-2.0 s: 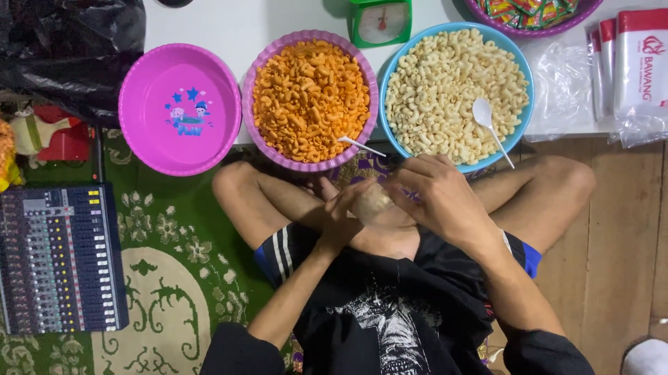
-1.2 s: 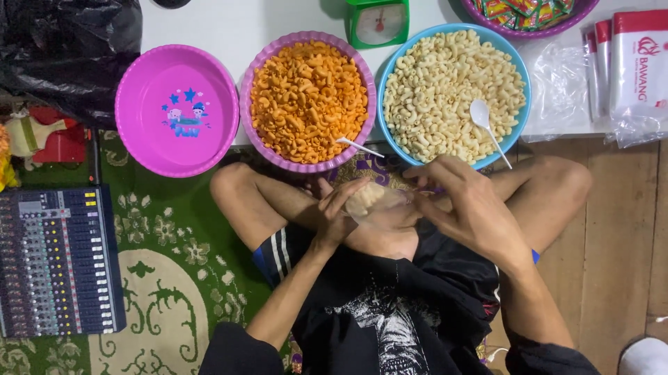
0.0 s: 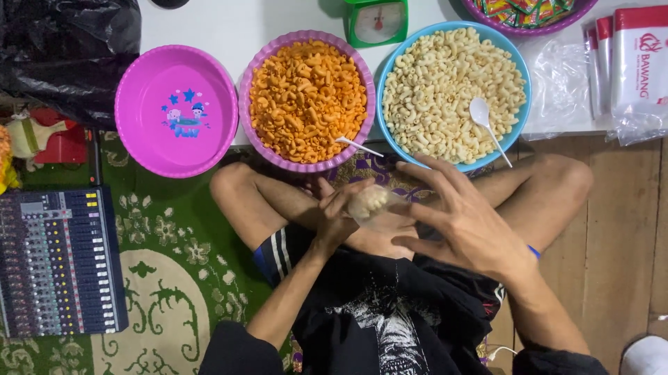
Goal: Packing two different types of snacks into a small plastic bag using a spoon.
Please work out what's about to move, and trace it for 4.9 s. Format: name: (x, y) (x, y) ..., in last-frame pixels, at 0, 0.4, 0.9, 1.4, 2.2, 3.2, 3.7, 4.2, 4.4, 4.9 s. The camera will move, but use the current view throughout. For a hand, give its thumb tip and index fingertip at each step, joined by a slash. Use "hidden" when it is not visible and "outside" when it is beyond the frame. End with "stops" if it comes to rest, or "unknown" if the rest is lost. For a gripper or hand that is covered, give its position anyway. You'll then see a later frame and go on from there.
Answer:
small clear plastic snack bag: (373, 206) (377, 207) (384, 207) (368, 184) (302, 127) (298, 130) (374, 151) (424, 180) (423, 178) (393, 162)
white plastic spoon: (487, 127) (487, 127) (487, 127) (487, 127) (504, 118) (497, 128) (543, 134) (514, 176) (490, 188) (558, 156)
left hand: (382, 205)/(374, 186) (385, 211)/(376, 187) (389, 219)/(383, 190) (374, 183)/(356, 162) (340, 141)/(306, 127) (336, 143)/(298, 128) (385, 171)/(370, 126) (419, 198)/(417, 166) (420, 197)/(412, 163) (398, 180)/(382, 143)
right hand: (398, 243)/(401, 213) (413, 235)/(407, 202) (427, 218)/(414, 203) (514, 158)/(532, 140) (523, 125)/(530, 128) (524, 137)/(529, 139) (579, 142)/(586, 141) (548, 186)/(562, 184) (506, 209)/(515, 202) (591, 173)/(611, 178)

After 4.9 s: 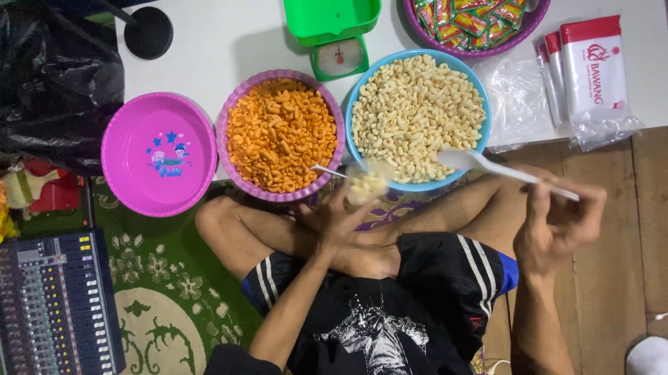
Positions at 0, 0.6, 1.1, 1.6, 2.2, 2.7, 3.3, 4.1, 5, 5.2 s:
small clear plastic snack bag: (367, 184) (284, 168) (285, 167) (291, 167) (376, 181) (391, 189) (385, 188) (358, 182) (270, 169) (271, 169)
white plastic spoon: (499, 170) (459, 143) (462, 150) (460, 141) (486, 158) (423, 204) (412, 203) (465, 175) (462, 151) (465, 153)
left hand: (375, 200)/(354, 168) (316, 178)/(285, 169) (316, 179)/(285, 171) (320, 181)/(290, 171) (382, 203)/(372, 182) (393, 209)/(384, 182) (385, 206)/(374, 181) (368, 195)/(351, 170) (301, 175)/(270, 172) (301, 175)/(270, 171)
right hand: (537, 182)/(555, 185) (479, 149)/(486, 152) (487, 153)/(493, 157) (480, 146)/(487, 147) (523, 164)/(532, 164) (447, 220)/(452, 212) (432, 214)/(436, 207) (499, 188)/(514, 188) (475, 155)/(481, 156) (486, 157)/(492, 159)

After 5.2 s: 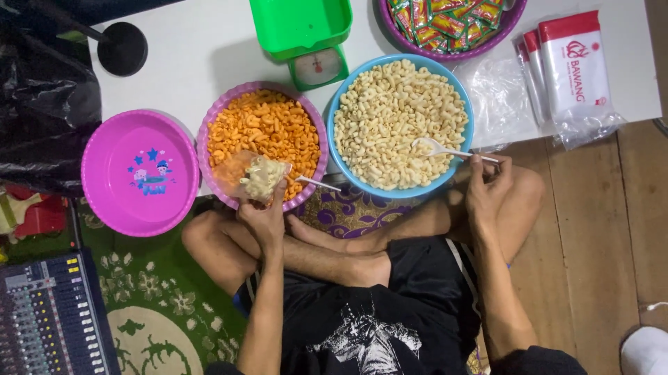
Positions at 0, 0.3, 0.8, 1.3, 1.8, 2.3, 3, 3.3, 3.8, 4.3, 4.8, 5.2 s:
small clear plastic snack bag: (258, 177) (270, 175) (351, 177) (386, 189) (380, 191) (361, 186) (251, 177) (258, 175) (259, 176) (272, 175) (340, 178) (378, 191)
white plastic spoon: (452, 152) (458, 147) (457, 155) (412, 204) (406, 210) (440, 185) (460, 156) (449, 152) (438, 148) (455, 150) (457, 158) (434, 199)
left hand: (289, 182)/(257, 179) (299, 185)/(269, 178) (360, 196)/(344, 169) (388, 209)/(371, 182) (385, 210)/(367, 183) (371, 200)/(350, 175) (278, 188)/(243, 186) (290, 183)/(256, 179) (291, 188)/(256, 184) (302, 187)/(268, 180) (351, 194)/(331, 161) (382, 208)/(365, 179)
right hand: (473, 155)/(480, 157) (483, 153)/(490, 155) (498, 161)/(504, 164) (437, 218)/(440, 216) (429, 223)/(435, 212) (481, 200)/(498, 191) (482, 159)/(491, 160) (469, 157)/(474, 159) (457, 152)/(463, 154) (479, 155)/(486, 158) (496, 166)/(504, 168) (455, 209)/(468, 207)

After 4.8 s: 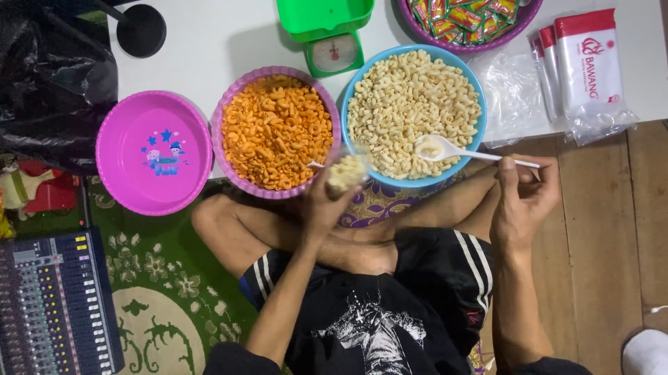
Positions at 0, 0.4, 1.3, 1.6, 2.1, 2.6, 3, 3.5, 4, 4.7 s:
small clear plastic snack bag: (348, 171) (386, 185) (382, 188) (382, 190) (378, 190) (349, 178) (249, 168) (246, 169) (260, 174) (279, 171)
white plastic spoon: (468, 153) (444, 191) (407, 200) (410, 200) (410, 195) (476, 161) (476, 144) (459, 147) (465, 150) (462, 144)
left hand: (358, 188)/(341, 153) (389, 202)/(373, 173) (385, 204)/(368, 178) (387, 202)/(372, 175) (389, 203)/(372, 176) (364, 193)/(341, 166) (281, 166)/(239, 166) (277, 172)/(235, 170) (295, 178)/(254, 173) (310, 179)/(273, 172)
right hand: (506, 161)/(514, 164) (464, 202)/(479, 200) (431, 213)/(438, 210) (431, 210)/(445, 207) (435, 206)/(446, 205) (511, 176)/(527, 179) (495, 153)/(504, 155) (476, 153)/(483, 154) (488, 156)/(492, 159) (482, 152)/(486, 152)

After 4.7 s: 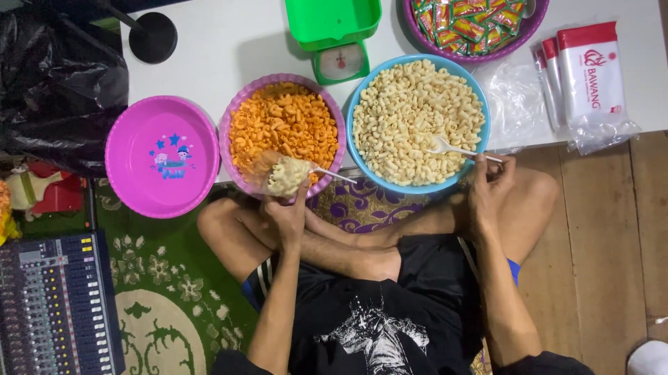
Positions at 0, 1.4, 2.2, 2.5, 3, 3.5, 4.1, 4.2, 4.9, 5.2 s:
small clear plastic snack bag: (282, 175) (378, 188) (374, 189) (374, 189) (368, 187) (267, 169) (271, 172) (272, 173) (271, 176) (277, 178)
white plastic spoon: (461, 151) (418, 190) (412, 190) (403, 196) (424, 191) (475, 148) (461, 146) (460, 147) (409, 142) (443, 150)
left hand: (312, 184)/(276, 176) (379, 205)/(370, 177) (377, 207)/(365, 178) (376, 208)/(365, 178) (373, 204)/(356, 176) (294, 174)/(256, 166) (304, 177)/(263, 170) (305, 177)/(265, 171) (305, 182)/(267, 176) (311, 187)/(273, 179)
right hand: (480, 159)/(484, 159) (439, 204)/(447, 201) (431, 203)/(435, 197) (424, 211)/(428, 205) (450, 200)/(458, 201) (493, 157)/(501, 161) (481, 148)/(487, 148) (477, 148)/(486, 148) (428, 160)/(425, 159) (463, 172)/(456, 172)

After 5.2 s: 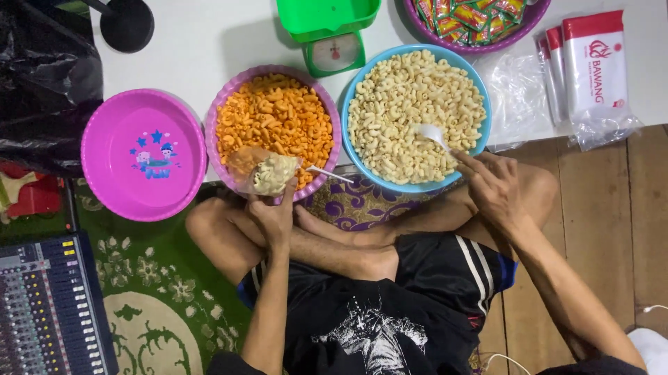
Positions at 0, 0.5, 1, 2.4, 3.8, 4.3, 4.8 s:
small clear plastic snack bag: (267, 173) (275, 171) (256, 173) (286, 172) (258, 168) (262, 168) (259, 174)
white plastic spoon: (443, 144) (408, 160) (455, 161) (438, 192) (397, 107) (443, 139) (443, 107)
left hand: (304, 182)/(264, 175) (308, 177)/(272, 169) (288, 181)/(248, 176) (318, 183)/(281, 172) (294, 173)/(253, 169) (298, 177)/(258, 172) (295, 181)/(256, 175)
right hand: (463, 167)/(456, 166) (422, 175)/(430, 179) (469, 183)/(477, 190) (459, 206)/(468, 210) (403, 122)/(410, 129) (453, 157)/(463, 163) (463, 125)/(454, 108)

